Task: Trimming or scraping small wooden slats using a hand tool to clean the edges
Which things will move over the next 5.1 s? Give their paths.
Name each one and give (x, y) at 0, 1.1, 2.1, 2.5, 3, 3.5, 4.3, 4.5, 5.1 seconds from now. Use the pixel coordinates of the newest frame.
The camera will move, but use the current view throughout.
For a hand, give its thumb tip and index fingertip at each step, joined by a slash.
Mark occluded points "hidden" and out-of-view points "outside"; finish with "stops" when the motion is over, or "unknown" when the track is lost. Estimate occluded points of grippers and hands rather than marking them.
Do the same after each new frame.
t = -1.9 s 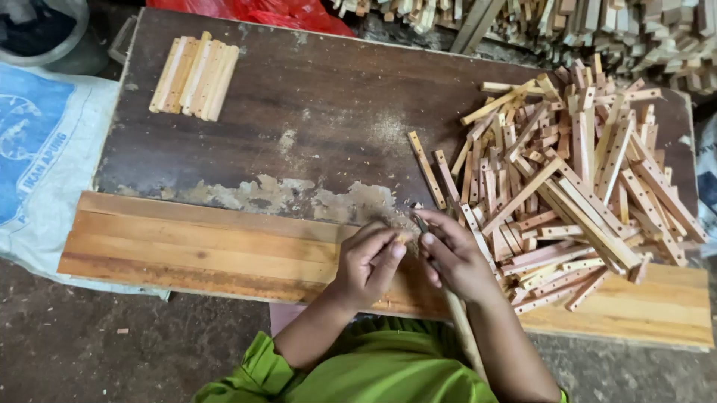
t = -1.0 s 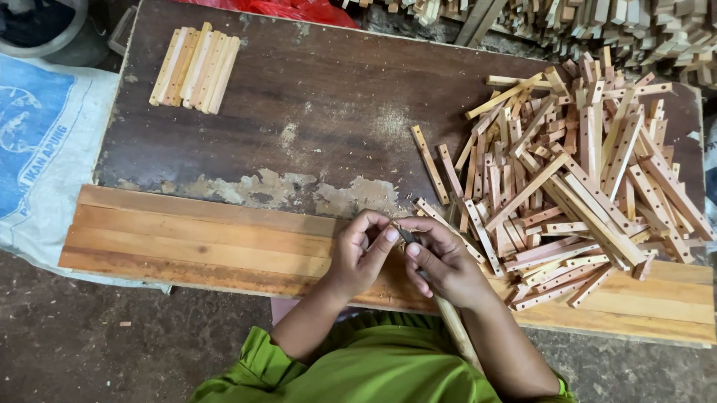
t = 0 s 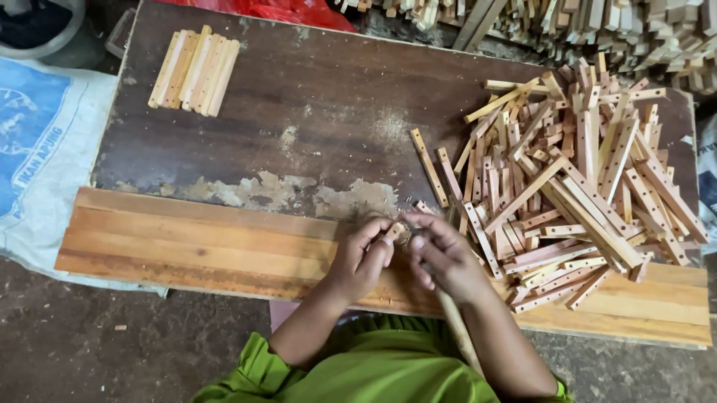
long wooden-handled carving knife: (446, 302) (376, 223) (473, 299) (449, 315) (452, 311) (456, 309) (458, 309) (453, 313) (463, 304)
pale pink drilled wooden slat: (391, 236) (228, 70) (236, 79) stops
yellowish drilled wooden slat: (429, 168) (429, 168) (377, 208) (395, 234) (400, 233) (397, 229) (402, 238) (403, 235) (402, 229)
left hand: (390, 235)/(401, 237) (236, 103)/(217, 102) (402, 215)/(385, 192) (396, 234)/(396, 224) (401, 234)/(403, 228) (398, 232)/(402, 224) (405, 237)/(403, 241) (404, 237)/(398, 240) (394, 222)/(410, 227)
right hand: (420, 242)/(406, 219) (305, 155)/(305, 122) (461, 226)/(447, 195) (416, 251)/(407, 216) (420, 249)/(410, 219) (431, 249)/(418, 215) (430, 251)/(414, 225) (421, 259)/(406, 225) (438, 242)/(422, 218)

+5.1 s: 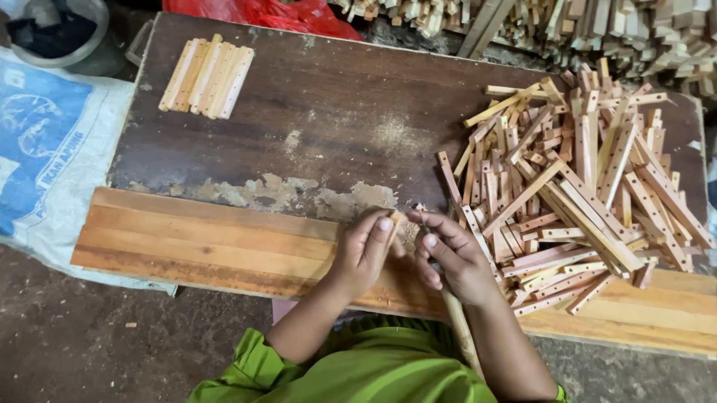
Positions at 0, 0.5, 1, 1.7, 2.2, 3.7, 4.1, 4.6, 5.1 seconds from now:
long wooden-handled carving knife: (453, 302) (440, 307) (445, 306) (445, 304) (438, 306) (455, 295) (441, 305) (448, 300) (453, 298)
yellowish drilled wooden slat: (391, 227) (392, 232) (391, 236) (386, 234) (389, 231) (386, 245) (390, 232) (377, 221) (371, 221)
left hand: (384, 221)/(401, 227) (394, 229)/(397, 239) (391, 234)/(397, 244) (387, 225)/(391, 215) (389, 228)/(394, 227) (391, 242)/(395, 247) (386, 224)/(396, 229) (345, 192)/(356, 179) (332, 206)/(331, 191)
right hand: (429, 242)/(414, 218) (409, 253)/(399, 222) (418, 246)/(402, 224) (416, 240)/(402, 217) (406, 251)/(396, 219) (430, 226)/(419, 205) (410, 250)/(398, 218) (409, 254)/(407, 217) (416, 248)/(417, 217)

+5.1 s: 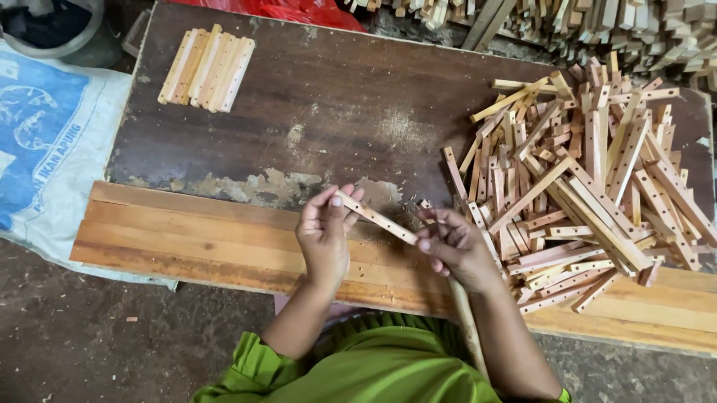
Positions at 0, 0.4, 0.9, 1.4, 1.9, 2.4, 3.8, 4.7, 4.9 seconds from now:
long wooden-handled carving knife: (459, 296) (455, 296) (453, 309) (453, 311) (455, 309) (448, 309) stops
yellowish drilled wooden slat: (376, 217) (381, 283) (402, 232) (403, 232) (403, 231) (400, 230) (394, 226) (396, 235) (396, 234)
left hand: (337, 202)/(336, 187) (408, 259)/(418, 256) (405, 234)/(409, 222) (407, 235)/(411, 223) (408, 235)/(412, 218) (402, 229)/(406, 223) (392, 221)/(405, 227) (396, 234)/(401, 241) (397, 234)/(400, 243)
right hand: (422, 245)/(423, 213) (408, 246)/(410, 209) (422, 249)/(415, 218) (422, 250)/(415, 221) (427, 245)/(416, 222) (422, 251)/(411, 218) (427, 248)/(416, 214) (417, 252)/(404, 226) (418, 251)/(404, 225)

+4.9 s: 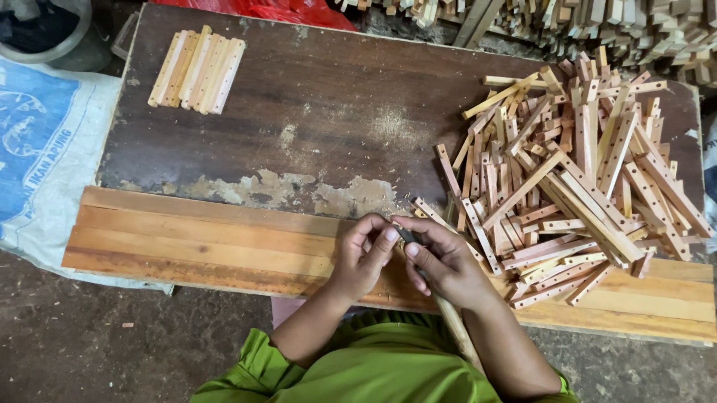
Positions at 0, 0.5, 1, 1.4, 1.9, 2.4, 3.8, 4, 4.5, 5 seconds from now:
long wooden-handled carving knife: (444, 305) (447, 300) (439, 305) (443, 303) (441, 302) (442, 303) (389, 198) (347, 162) (366, 190) (515, 298)
yellowish drilled wooden slat: (390, 232) (390, 236) (388, 231) (388, 232) (389, 230) (391, 228) (311, 142) (265, 104) (232, 79) (232, 79)
left hand: (391, 232)/(394, 240) (398, 232)/(397, 239) (391, 225)/(400, 236) (391, 230)/(399, 247) (390, 230)/(397, 239) (385, 223)/(394, 223) (302, 182)/(298, 172) (266, 139)/(263, 142) (266, 113)/(259, 109) (439, 178)/(449, 167)
right hand: (412, 248)/(398, 222) (421, 235)/(408, 214) (407, 251)/(395, 219) (413, 248)/(398, 226) (409, 250)/(397, 221) (413, 249)/(400, 217) (333, 112)/(337, 92) (294, 83)/(305, 63) (290, 105)/(288, 77) (522, 213)/(514, 174)

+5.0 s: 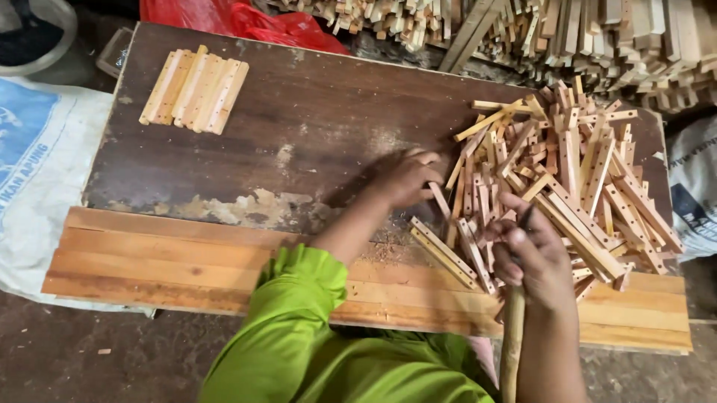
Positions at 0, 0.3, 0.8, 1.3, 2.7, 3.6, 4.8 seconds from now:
long wooden-handled carving knife: (514, 313) (510, 315) (447, 324) (449, 324) (441, 326) (445, 325) (441, 330)
reddish drilled wooden slat: (443, 205) (414, 191) (394, 242) (396, 244) (389, 245) (382, 247) (388, 253)
left hand: (433, 195)/(442, 185) (415, 197)/(410, 190) (399, 243)/(401, 237) (399, 247)/(402, 240) (389, 245)/(387, 244) (389, 248)/(384, 246) (389, 249)/(398, 254)
right hand: (518, 231)/(508, 194) (526, 227)/(504, 197) (414, 260)/(406, 230) (415, 262)/(406, 231) (407, 269)/(395, 239) (415, 267)/(396, 234) (410, 275)/(396, 243)

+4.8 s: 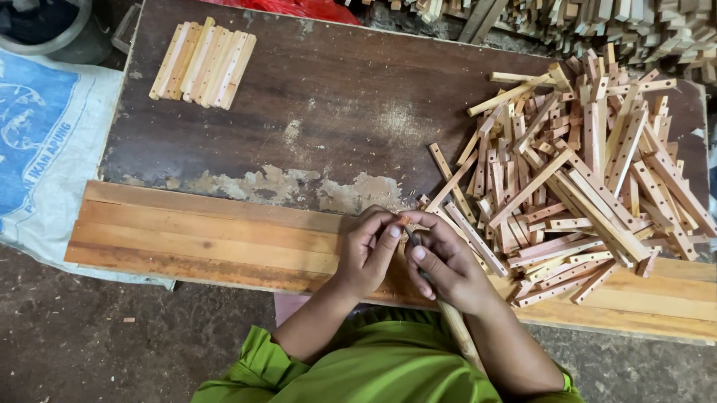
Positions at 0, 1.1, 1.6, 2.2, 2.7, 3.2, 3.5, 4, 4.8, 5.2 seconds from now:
long wooden-handled carving knife: (447, 307) (448, 306) (456, 301) (446, 305) (447, 301) (464, 289) (453, 293) (485, 287) (447, 306) (451, 302)
reddish drilled wooden slat: (395, 227) (397, 229) (396, 226) (393, 228) (392, 225) (381, 235) (381, 225) (412, 234) (395, 229) (395, 226)
left hand: (396, 224)/(405, 229) (399, 228)/(402, 237) (382, 216)/(403, 226) (397, 227)/(406, 234) (398, 223)/(406, 232) (384, 231)/(396, 252) (361, 197)/(374, 175) (370, 238)/(373, 219) (395, 233)/(399, 218) (400, 232)/(403, 216)
right hand: (418, 251)/(404, 217) (416, 250)/(401, 222) (432, 241)/(422, 209) (413, 250)/(403, 221) (414, 242)/(401, 220) (441, 220)/(432, 194) (414, 245)/(409, 209) (453, 226)/(456, 190) (413, 246)/(406, 211) (420, 238)/(408, 215)

